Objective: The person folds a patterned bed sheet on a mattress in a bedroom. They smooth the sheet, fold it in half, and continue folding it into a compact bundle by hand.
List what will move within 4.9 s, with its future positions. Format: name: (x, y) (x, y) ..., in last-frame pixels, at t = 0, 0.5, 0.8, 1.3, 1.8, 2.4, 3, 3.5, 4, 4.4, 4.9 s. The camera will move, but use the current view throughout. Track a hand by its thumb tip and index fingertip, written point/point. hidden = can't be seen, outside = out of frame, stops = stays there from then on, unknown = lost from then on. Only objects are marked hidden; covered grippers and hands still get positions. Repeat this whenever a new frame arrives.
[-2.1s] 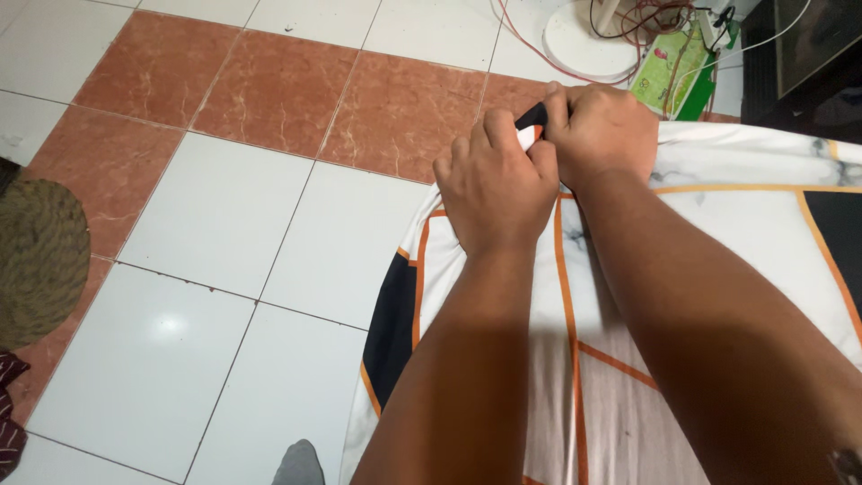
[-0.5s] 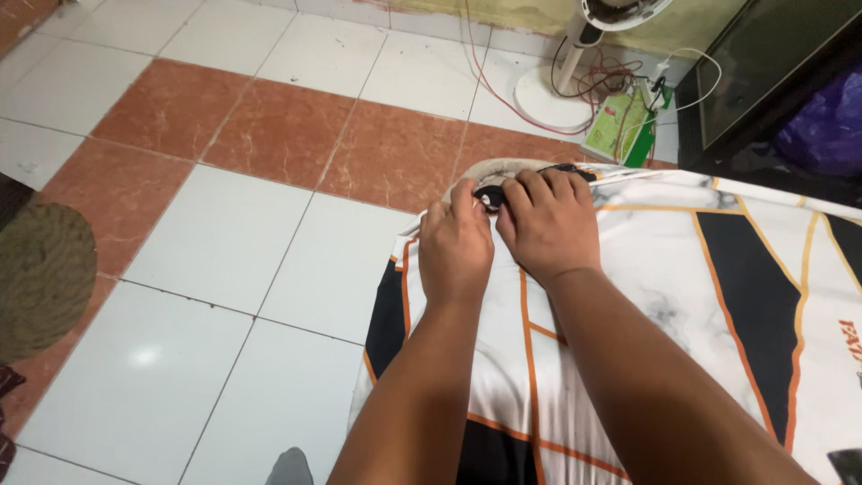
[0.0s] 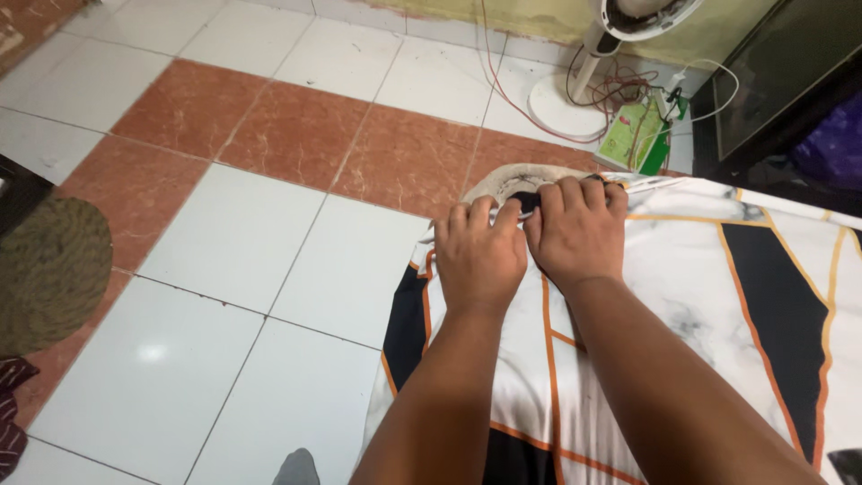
white, black and orange patterned bed sheet: (687, 310) (683, 302) (685, 302) (704, 324) (707, 316) (677, 314) (607, 316) (653, 353) (693, 461) (682, 458) (686, 458)
left hand: (516, 220)/(514, 200) (515, 216)/(510, 208) (513, 220)/(509, 212) (506, 257)/(516, 225) (500, 249)/(497, 220) (497, 257)/(490, 247) (469, 250)/(467, 239) (477, 252)/(480, 231) (463, 275)/(468, 251) (481, 326)/(484, 293) (509, 354)/(495, 300)
right hand: (535, 210)/(544, 196) (534, 208)/(554, 175) (534, 214)/(543, 187) (544, 234)/(555, 226) (555, 217)/(573, 215) (548, 223)/(542, 202) (521, 215)/(530, 203) (522, 208)/(536, 202) (511, 274)/(543, 244) (511, 284)/(517, 236) (503, 288)/(506, 249)

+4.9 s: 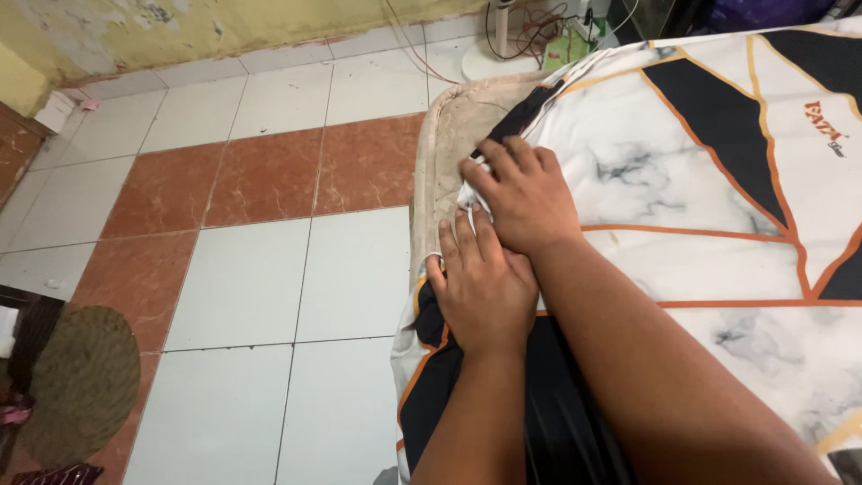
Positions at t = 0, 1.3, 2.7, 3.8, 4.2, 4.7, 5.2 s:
white, black and orange patterned bed sheet: (687, 269) (694, 213) (763, 332) (749, 330) (751, 317) (737, 315) (742, 316)
left hand: (505, 250)/(474, 206) (506, 254)/(487, 208) (535, 300)/(500, 252) (533, 348)/(502, 307) (520, 341)/(477, 281) (484, 391)/(472, 343) (538, 336)/(510, 307)
right hand: (481, 202)/(470, 165) (524, 193)/(497, 149) (547, 263)/(525, 228) (570, 270)/(561, 231) (562, 270)/(558, 227) (558, 269)/(551, 225) (556, 280)/(553, 227)

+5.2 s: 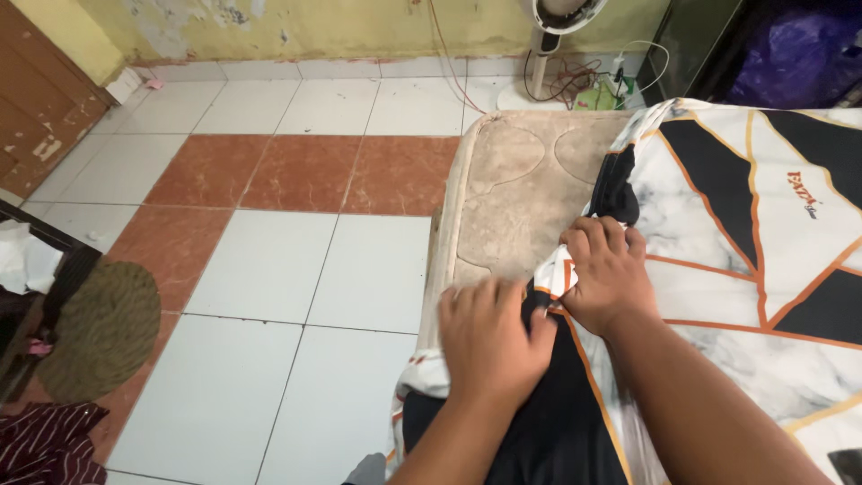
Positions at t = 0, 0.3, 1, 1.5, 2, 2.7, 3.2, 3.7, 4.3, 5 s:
white, black and orange patterned bed sheet: (714, 327) (720, 320) (763, 259) (711, 225) (663, 307) (656, 300) (655, 302) (675, 308) (688, 310) (704, 312)
left hand: (542, 321)/(521, 296) (546, 304)/(525, 260) (542, 308)/(522, 266) stops
right hand: (562, 286)/(566, 240) (555, 278)/(566, 238) (586, 222)/(578, 205) (577, 176)/(605, 158) (597, 169)/(627, 163) (625, 167)/(653, 158) (678, 168)/(685, 168) (664, 158)/(687, 163) (693, 175)/(719, 184) (671, 170)/(715, 136)

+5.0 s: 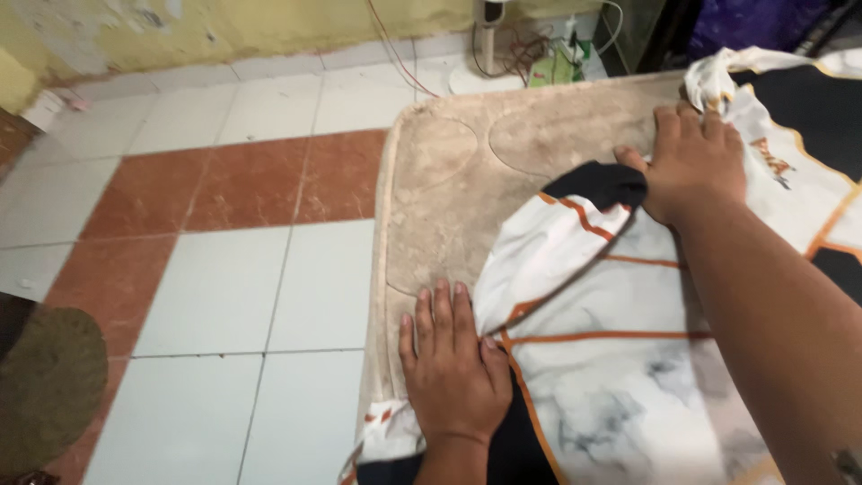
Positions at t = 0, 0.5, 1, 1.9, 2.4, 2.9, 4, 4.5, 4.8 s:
white, black and orange patterned bed sheet: (667, 317) (662, 314) (814, 354) (682, 361) (669, 390) (670, 383) (662, 349) (665, 370) (654, 368)
left hand: (485, 340)/(455, 286) (486, 339)/(457, 285) (475, 335)/(452, 292) (452, 337)/(452, 298) (413, 438)/(419, 393) (459, 390)/(438, 342) (462, 374)/(450, 333) (458, 388)/(441, 337) (407, 458)/(358, 405)
right hand: (619, 149)/(664, 104) (618, 147)/(660, 103) (568, 288)/(589, 218) (491, 312)/(488, 247) (497, 311)/(492, 249) (496, 311)/(492, 247) (449, 344)/(447, 306) (460, 335)/(477, 318) (467, 332)/(479, 317)

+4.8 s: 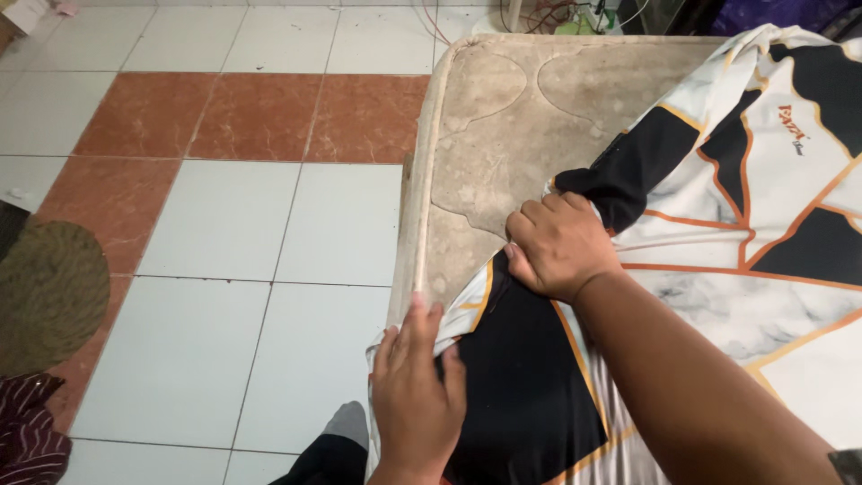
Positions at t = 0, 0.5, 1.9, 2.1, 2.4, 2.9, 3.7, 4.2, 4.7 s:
white, black and orange patterned bed sheet: (680, 276) (674, 274) (749, 306) (751, 305) (750, 314) (745, 366) (767, 332) (729, 317) (781, 418)
left hand: (453, 344)/(418, 294) (485, 348)/(448, 293) (485, 360)/(476, 317) (460, 403)/(470, 365) (468, 410)/(474, 372) (465, 363)/(460, 352) (639, 232)/(656, 212) (607, 225)/(634, 198) (618, 247)/(644, 203)
right hand: (508, 249)/(521, 236) (509, 250)/(521, 236) (510, 307)/(528, 284) (511, 307)/(533, 287) (509, 308)/(530, 285) (513, 313)/(534, 282) (519, 322)/(525, 290) (515, 324)/(502, 276) (500, 316)/(509, 291)

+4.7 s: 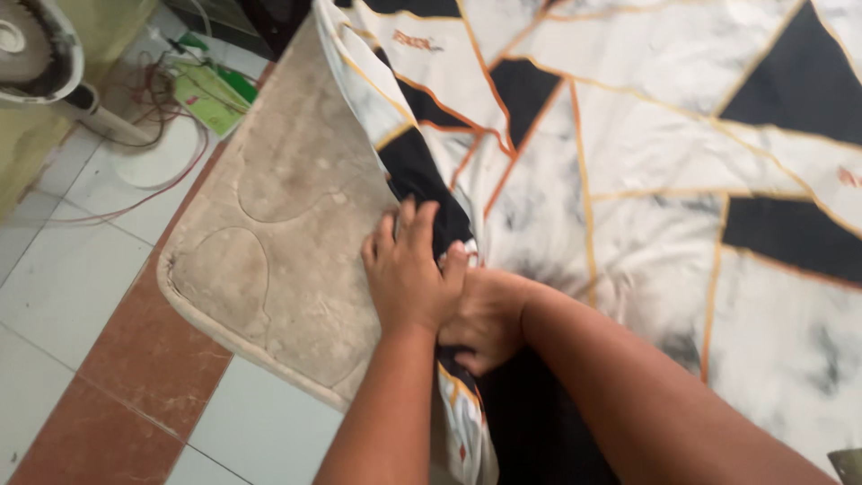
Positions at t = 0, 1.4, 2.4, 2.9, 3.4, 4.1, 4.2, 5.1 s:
white, black and orange patterned bed sheet: (633, 222) (758, 451) (778, 437) outside (728, 483) outside outside (808, 457)
left hand: (459, 247)/(432, 206) (486, 433)/(479, 377) (516, 425)/(530, 385) (521, 445)/(531, 408) (552, 411)/(553, 383) (563, 424)/(555, 405) (561, 422)/(552, 405) (633, 458)/(638, 433)
right hand: (468, 362)/(449, 342) (512, 451)/(516, 446) (553, 426)/(559, 409) (545, 451)/(563, 426) (581, 427)/(577, 425) (575, 424)/(591, 407) (558, 429)/(581, 412) (632, 417)/(664, 375)

